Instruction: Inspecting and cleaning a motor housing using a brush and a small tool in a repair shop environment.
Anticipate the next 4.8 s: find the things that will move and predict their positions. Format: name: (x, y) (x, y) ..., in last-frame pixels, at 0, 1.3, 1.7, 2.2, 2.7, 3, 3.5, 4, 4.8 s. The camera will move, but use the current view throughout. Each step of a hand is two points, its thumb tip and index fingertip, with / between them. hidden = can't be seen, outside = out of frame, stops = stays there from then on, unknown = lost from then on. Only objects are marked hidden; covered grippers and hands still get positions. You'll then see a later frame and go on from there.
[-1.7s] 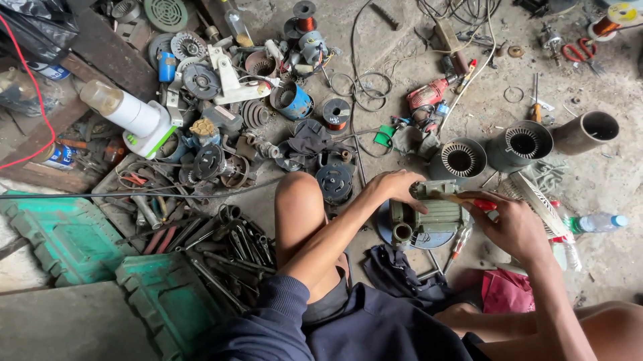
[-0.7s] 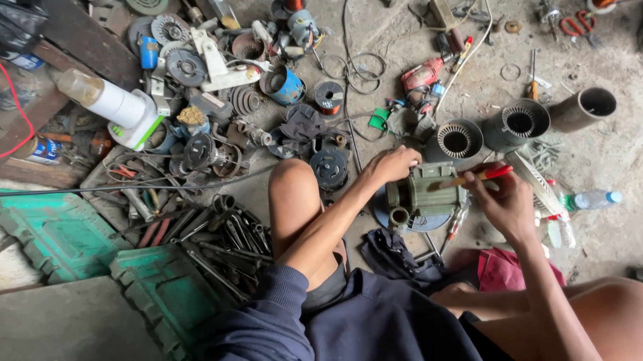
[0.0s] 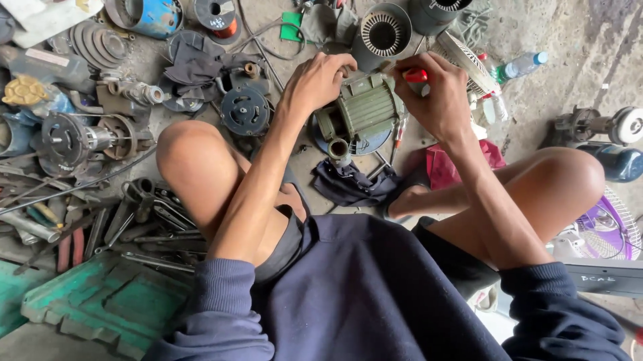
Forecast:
red-handled paintbrush: (402, 73) (407, 94) (421, 87) (404, 107) (394, 109) (397, 107) (393, 112) (394, 107) (404, 102)
left hand: (336, 73)/(352, 68) (344, 78)/(351, 70) stops
right hand: (394, 79)/(397, 70) (403, 91)/(409, 90) (416, 87)/(424, 87) (398, 105)/(405, 106) (390, 104)/(401, 108) (392, 105)/(401, 106) (387, 110)/(398, 108) (386, 105)/(398, 107) (394, 100)/(404, 103)

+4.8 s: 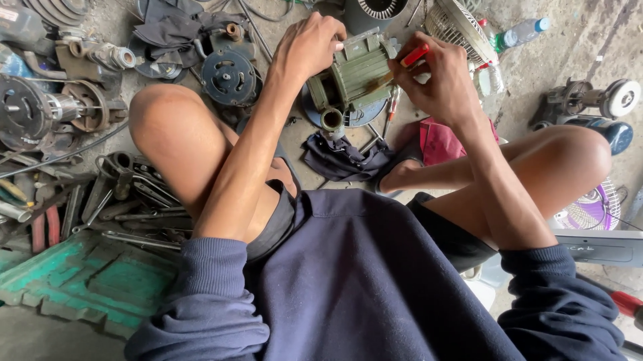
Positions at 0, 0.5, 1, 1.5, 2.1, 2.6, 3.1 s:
red-handled paintbrush: (401, 66) (404, 66) (388, 81) (408, 57) (411, 53) (413, 52) (421, 50)
left hand: (337, 45)/(343, 35) (337, 47)/(342, 37) (336, 47)/(342, 36) (337, 46)/(342, 35) (336, 46)/(341, 35) (354, 104)/(338, 43) (350, 106)/(339, 43)
right hand: (390, 64)/(402, 67) (395, 63)/(409, 66) (384, 75)/(394, 75) (397, 55)/(409, 58) (403, 51)/(411, 49) (404, 54)/(412, 51) (412, 61)/(413, 53)

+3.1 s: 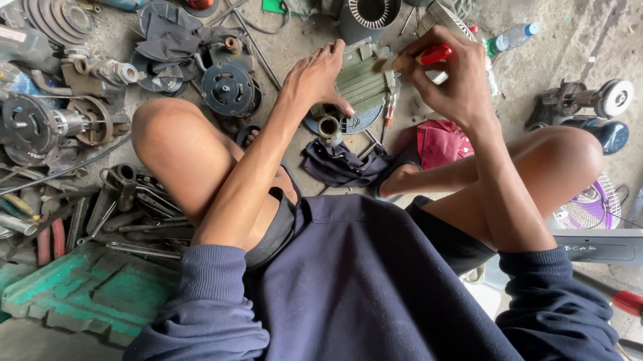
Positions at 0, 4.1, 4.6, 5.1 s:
red-handled paintbrush: (412, 60) hidden (398, 122) (456, 66)
right hand: (404, 71)/(405, 63) (404, 150)/(389, 142) (399, 137)/(389, 118) (439, 69)/(444, 77)

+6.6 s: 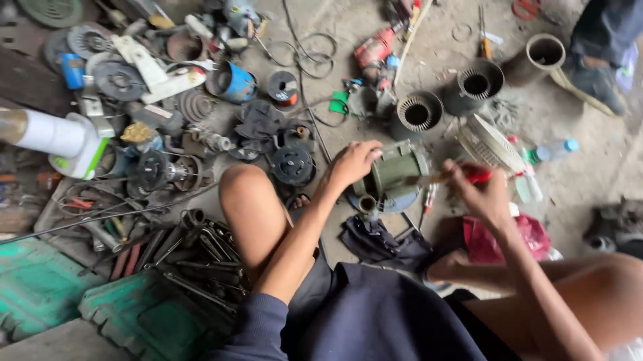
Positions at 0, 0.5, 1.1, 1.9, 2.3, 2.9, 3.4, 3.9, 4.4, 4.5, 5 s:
red-handled paintbrush: (447, 178) (421, 196) (458, 175) (425, 186) (438, 182) (424, 183) (431, 188) (431, 193) (431, 182) (436, 185) (437, 180)
green ribbed motor housing: (393, 172) (394, 178) (391, 180) (391, 175) (395, 175) (396, 170) (401, 169) stops
right hand: (447, 170)/(445, 178) (426, 201)/(424, 195) (452, 171)/(451, 172) (421, 187)/(426, 186) (426, 181)/(431, 176) (420, 186)/(422, 184) (420, 193)/(420, 192) (423, 197)/(423, 194) (427, 187)/(429, 186) (428, 187)/(431, 187) (432, 189)/(430, 187)

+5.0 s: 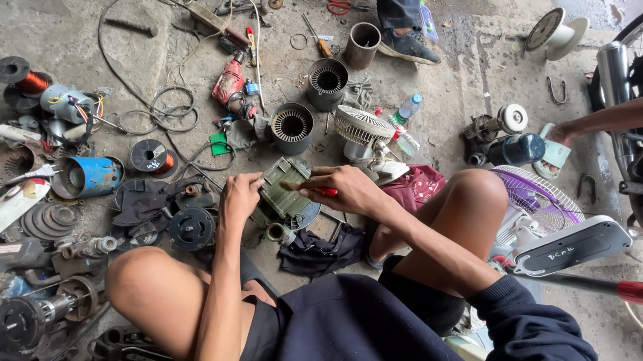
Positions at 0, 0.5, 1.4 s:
red-handled paintbrush: (310, 189) (320, 193) (317, 227)
right hand: (310, 199)/(309, 197) (317, 202)/(316, 199) (307, 226)/(307, 224)

